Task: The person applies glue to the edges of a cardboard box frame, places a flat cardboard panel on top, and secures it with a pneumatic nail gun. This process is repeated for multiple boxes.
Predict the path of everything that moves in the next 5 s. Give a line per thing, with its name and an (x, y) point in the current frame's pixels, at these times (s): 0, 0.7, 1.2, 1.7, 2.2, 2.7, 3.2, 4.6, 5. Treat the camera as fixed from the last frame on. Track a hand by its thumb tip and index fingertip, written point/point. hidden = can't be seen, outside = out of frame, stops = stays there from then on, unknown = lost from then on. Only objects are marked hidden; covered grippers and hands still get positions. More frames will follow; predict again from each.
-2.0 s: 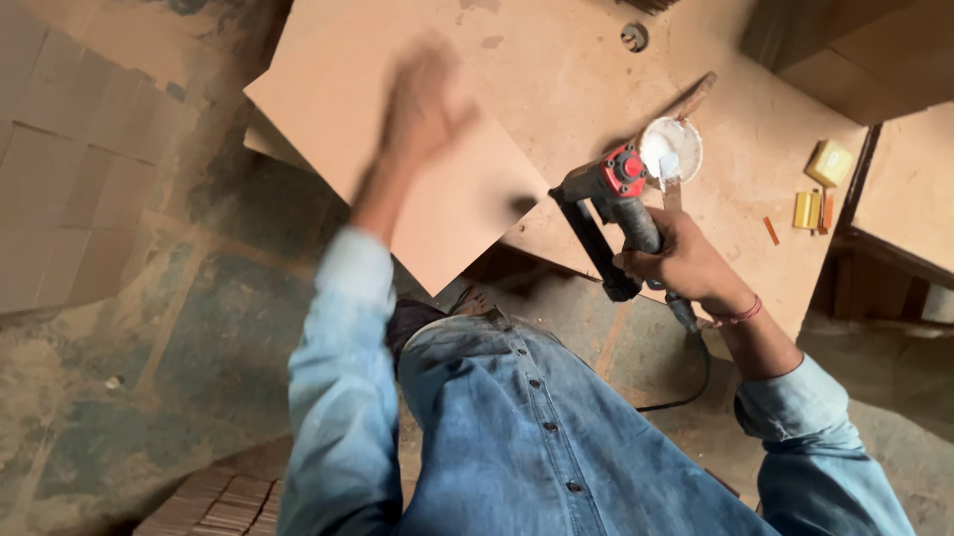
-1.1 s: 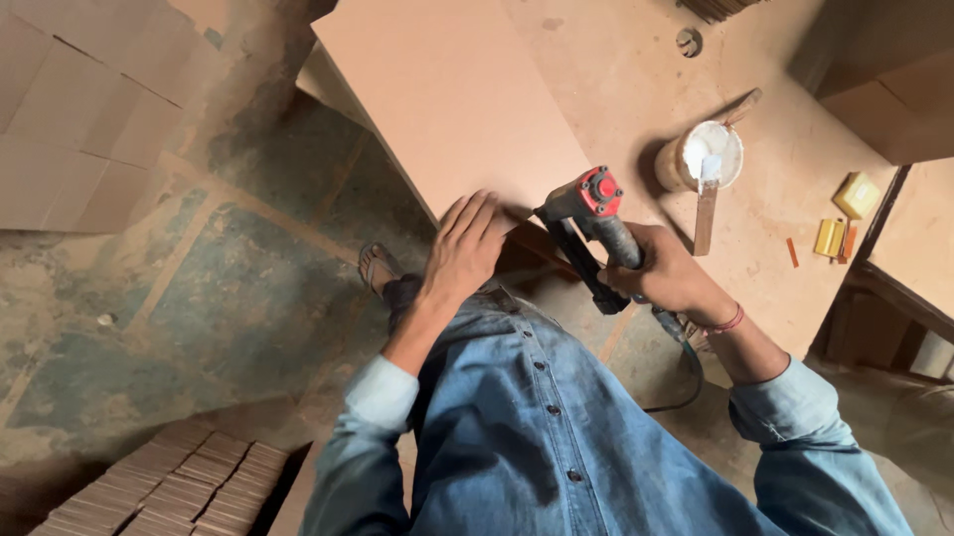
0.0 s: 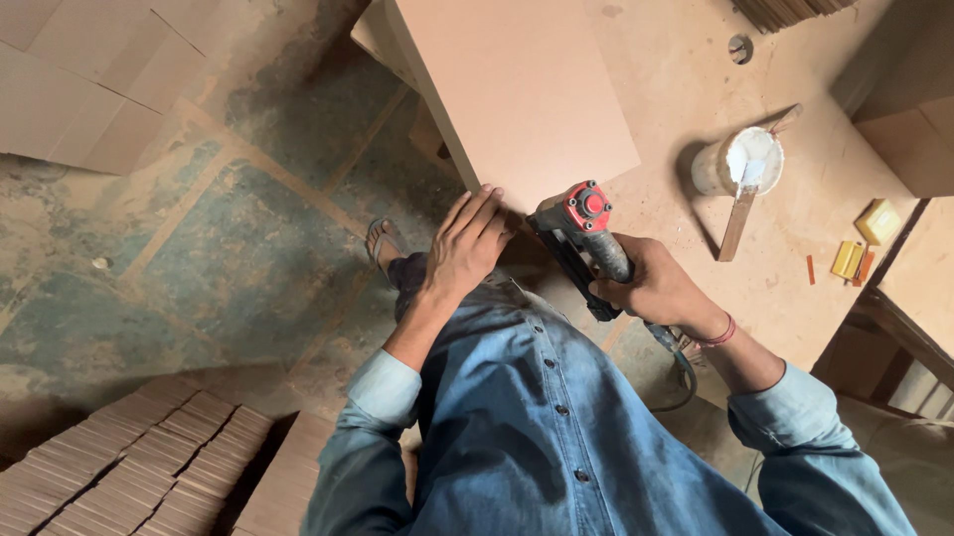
shallow brown cardboard box: (510, 92) (480, 80) (535, 37) (557, 8) (553, 3) (563, 7) (574, 6) (562, 26) (558, 51)
red and grey pneumatic nail gun: (583, 243) (678, 240) (695, 255) (751, 138) (744, 112) (718, 132) (707, 140) (655, 195) (661, 214)
left hand: (508, 231)/(503, 206) (327, 101)/(317, 78) outside (635, 128)/(647, 98) (631, 128)/(646, 97) (612, 139)/(618, 120) (601, 151)/(605, 127) (521, 100)/(525, 28) (479, 98)/(464, 23)
right hand: (595, 290)/(589, 268) (664, 276)/(667, 258) (680, 289)/(683, 264) (745, 176)/(743, 159) (738, 155)/(745, 152) (717, 176)/(724, 166) (710, 184)/(711, 168) (659, 239)/(658, 225) (644, 245)/(650, 239)

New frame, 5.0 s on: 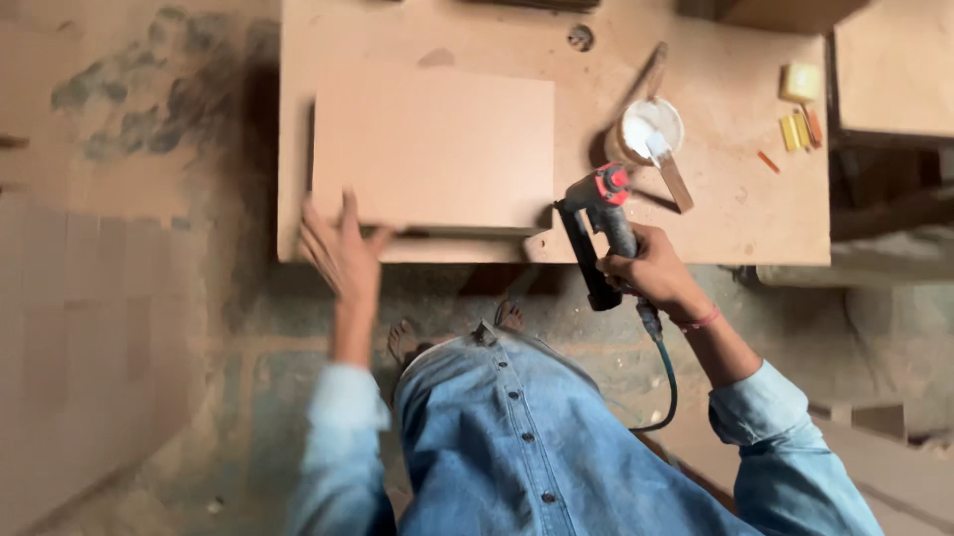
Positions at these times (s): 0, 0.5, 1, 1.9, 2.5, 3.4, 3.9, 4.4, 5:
shallow brown cardboard box: (432, 152) (434, 169) (438, 172) (442, 168) (446, 165) (449, 162) (448, 161) (444, 163) (472, 190)
red and grey pneumatic nail gun: (599, 228) (597, 255) (595, 255) (535, 257) (471, 259) (400, 262) (387, 262) (389, 263) (600, 300)
left hand: (398, 226)/(348, 187) (523, 230)/(529, 213) (526, 233)/(531, 215) (469, 240)/(470, 222) (393, 248)/(377, 213) (370, 246)/(376, 222) (360, 251)/(378, 220) (358, 243)/(373, 221) (404, 259)/(374, 231)
right hand: (603, 263)/(605, 252) (597, 297)/(597, 272) (599, 298)/(597, 267) (546, 302)/(545, 271) (491, 304)/(494, 285) (432, 307)/(433, 294) (421, 305)/(426, 295) (425, 305)/(427, 295) (598, 328)/(603, 315)

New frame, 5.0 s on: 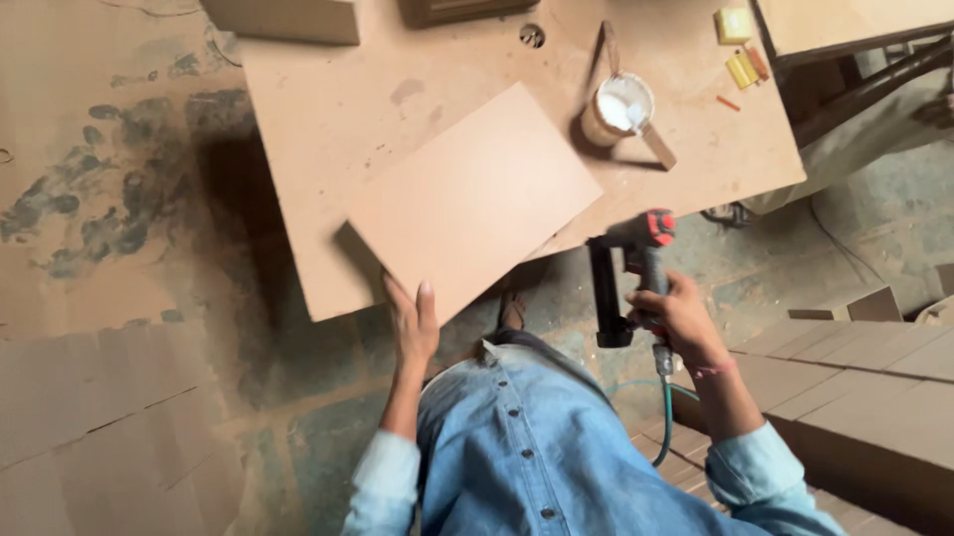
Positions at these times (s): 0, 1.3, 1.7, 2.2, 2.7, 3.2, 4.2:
shallow brown cardboard box: (471, 203) (454, 222) (467, 216) (440, 188) (453, 193) (413, 191) (414, 189)
red and grey pneumatic nail gun: (632, 271) (730, 116) stops
flat wooden glue spreader: (651, 137) (659, 108) (658, 125) (648, 124) (654, 153) (634, 183) (559, 132)
left hand: (426, 287)/(386, 269) (434, 306)/(387, 296) (370, 275)/(392, 246) (363, 246)/(347, 227) (345, 248)/(319, 221) (313, 224)/(297, 194) (357, 281)/(306, 270)
right hand: (633, 298)/(633, 284) (655, 138)/(646, 125) (611, 143)/(615, 144) (650, 140)/(644, 135) (656, 173)/(645, 172) (621, 197)/(607, 195) (559, 158)/(538, 140)

